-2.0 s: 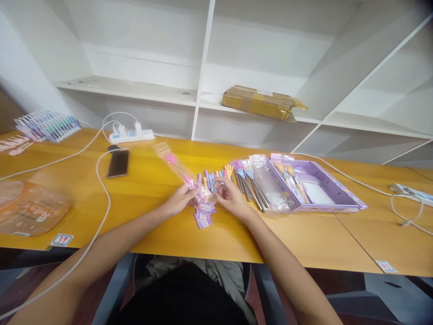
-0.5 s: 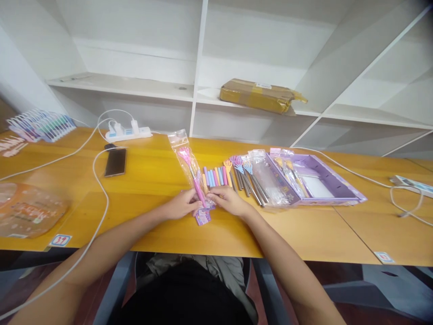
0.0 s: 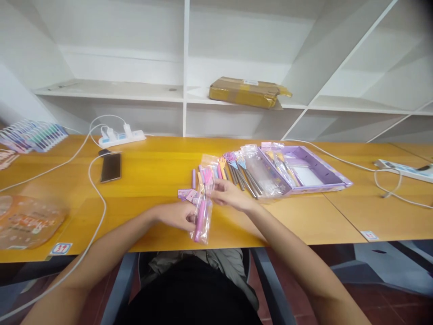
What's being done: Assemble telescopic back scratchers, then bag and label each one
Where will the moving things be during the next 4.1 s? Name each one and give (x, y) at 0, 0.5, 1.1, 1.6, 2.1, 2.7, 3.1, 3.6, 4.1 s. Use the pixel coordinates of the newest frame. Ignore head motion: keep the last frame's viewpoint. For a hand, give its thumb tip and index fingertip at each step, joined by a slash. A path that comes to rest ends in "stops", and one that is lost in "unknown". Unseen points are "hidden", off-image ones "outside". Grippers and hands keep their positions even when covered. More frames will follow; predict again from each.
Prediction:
pink back scratcher: (203, 204) (195, 258) (195, 255) (195, 256) (194, 257) (200, 255) (205, 254) stops
clear plastic bag: (204, 199) (195, 250) (195, 249) (195, 252) (193, 253) (199, 251) (205, 249) stops
pink and purple label: hidden hidden (200, 202) (208, 199) (188, 219) (201, 208) (209, 198) (212, 199) (212, 197)
right hand: (205, 193)/(210, 195) (188, 249)/(190, 251) (204, 206)/(203, 199) (216, 199)/(214, 199) (199, 225)/(194, 225) (210, 205)/(210, 207) (216, 202)/(215, 196) (221, 203)/(220, 199) (221, 201)/(221, 198)

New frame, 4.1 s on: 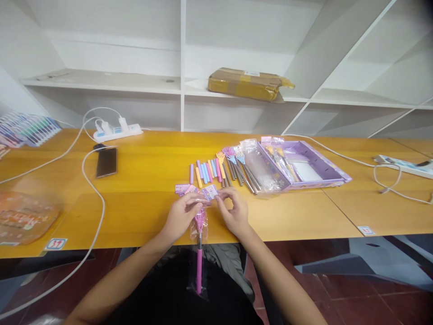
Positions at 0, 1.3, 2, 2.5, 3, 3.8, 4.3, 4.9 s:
pink back scratcher: (200, 249) (199, 248) (198, 246) (198, 247) (199, 248) (200, 249) (201, 248) (202, 241)
clear plastic bag: (200, 245) (198, 243) (198, 243) (198, 243) (199, 244) (200, 244) (201, 244) (200, 235)
pink and purple label: (209, 192) (202, 200) (200, 201) (202, 201) (202, 201) (202, 200) (202, 199) (182, 195)
left hand: (204, 204)/(204, 199) (200, 201)/(202, 195) (197, 200)/(195, 190) (200, 205)/(206, 196) (198, 206)/(205, 197) (201, 207)/(202, 200) (198, 202)/(200, 207) (189, 195)/(178, 194)
right hand: (218, 196)/(217, 194) (214, 207)/(207, 198) (214, 209)/(204, 198) (214, 209)/(205, 195) (213, 209)/(205, 194) (216, 214)/(202, 214) (218, 210)/(208, 215) (202, 245)/(206, 239)

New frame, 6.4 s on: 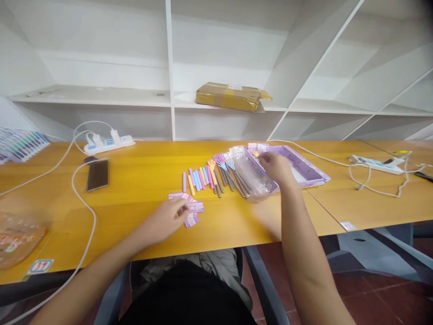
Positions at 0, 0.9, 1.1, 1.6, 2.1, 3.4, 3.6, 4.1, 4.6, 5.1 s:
purple handle grip: (184, 182) (179, 187) (178, 188) (175, 182) (187, 224) (185, 223) (187, 223) (188, 226) (189, 228) (192, 232)
telescopic rod with purple claw: hidden (232, 178) (231, 177) (229, 174) (245, 172) (223, 221) (227, 220) (228, 220) (229, 222) (226, 228)
left hand: (189, 210)/(189, 215) (176, 189)/(175, 189) (177, 191)/(176, 188) (173, 184)/(174, 188) (183, 225)/(181, 231) (183, 226)/(188, 227) (183, 226)/(190, 223) (183, 228)/(190, 225) (185, 229)/(191, 228) (188, 233)/(193, 235)
right hand: (261, 160)/(257, 159) (221, 176)/(222, 177) (222, 175)/(224, 175) (222, 176)/(225, 178) (237, 172)/(238, 176) (224, 209)/(217, 221) (227, 209)/(219, 220) (225, 209)/(218, 218) (225, 211)/(215, 218) (211, 217)/(200, 227)

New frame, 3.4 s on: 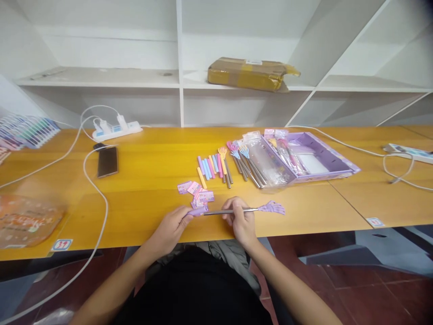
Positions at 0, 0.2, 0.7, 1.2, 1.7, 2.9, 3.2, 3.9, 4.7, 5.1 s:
purple handle grip: (196, 212) (198, 212) (199, 214) (199, 217) (203, 221) (198, 216) (196, 217) (190, 226) (136, 214) (138, 217)
telescopic rod with purple claw: (237, 211) (241, 211) (242, 210) (243, 213) (240, 219) (219, 211) (217, 213) (209, 223) (224, 210) (226, 211)
left hand: (194, 215)/(198, 215) (193, 215)/(200, 212) (194, 217)/(201, 213) (195, 218)/(201, 216) (199, 222)/(203, 223) (193, 217)/(198, 216) (194, 218)/(199, 218) (190, 229)/(191, 224) (141, 215)/(143, 211) (140, 219)/(144, 215)
right hand: (237, 199)/(229, 211) (241, 199)/(232, 210) (239, 199)/(231, 208) (239, 201)/(227, 208) (224, 207)/(212, 217) (237, 196)/(231, 208) (233, 198)/(229, 211) (226, 217)/(219, 212) (310, 212)/(301, 205) (315, 208)/(307, 206)

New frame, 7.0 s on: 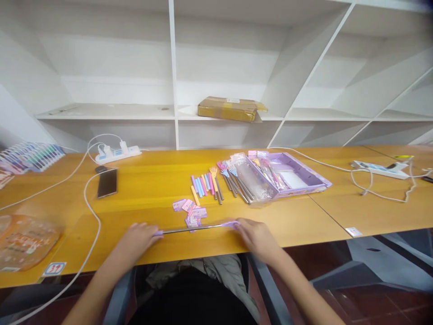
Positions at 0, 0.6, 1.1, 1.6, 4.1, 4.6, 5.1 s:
purple handle grip: (157, 234) (136, 234) (143, 237) (184, 232) (155, 230) (176, 202) (184, 191)
telescopic rod with purple claw: (199, 228) (216, 226) (222, 224) (212, 220) (220, 217) (194, 196) (197, 179)
left hand: (159, 234)/(154, 238) (134, 239)/(136, 236) (141, 242)/(144, 240) (178, 235)/(181, 233) (154, 235)/(157, 233) (177, 201)/(172, 207) (184, 194)/(184, 196)
right hand: (241, 223)/(241, 230) (294, 220)/(297, 231) (295, 212)/(301, 219) (231, 220)/(232, 216) (281, 199)/(281, 210) (233, 170)/(234, 177) (216, 174)/(217, 179)

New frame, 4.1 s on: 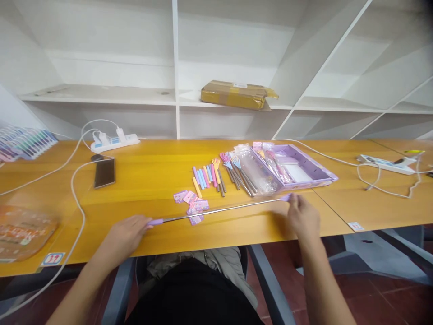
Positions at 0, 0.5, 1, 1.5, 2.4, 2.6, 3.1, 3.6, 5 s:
purple handle grip: (155, 222) (177, 193) (185, 183) (184, 183) (184, 181) (182, 187) (185, 187) (209, 183) (201, 189)
telescopic rod with purple claw: (223, 209) (195, 188) (199, 170) (198, 172) (191, 170) (192, 171) (193, 171) (200, 167) (187, 182)
clear plastic bag: hidden hidden (256, 167) (250, 162) (199, 170) (193, 178) (186, 178) (159, 175) (161, 169)
left hand: (155, 227)/(157, 225) (178, 193)/(172, 199) (186, 186)/(185, 188) (185, 187)/(184, 186) (190, 190)/(195, 189) (194, 194)/(193, 198) (195, 197)/(195, 201) (164, 169)/(163, 173) (163, 167)/(163, 165)
right hand: (287, 193)/(286, 203) (237, 161)/(237, 169) (220, 165)/(220, 170) (250, 170)/(259, 167) (199, 167)/(198, 169) (195, 173)/(197, 176) (191, 179)/(190, 178) (204, 173)/(200, 178) (193, 184)/(196, 192)

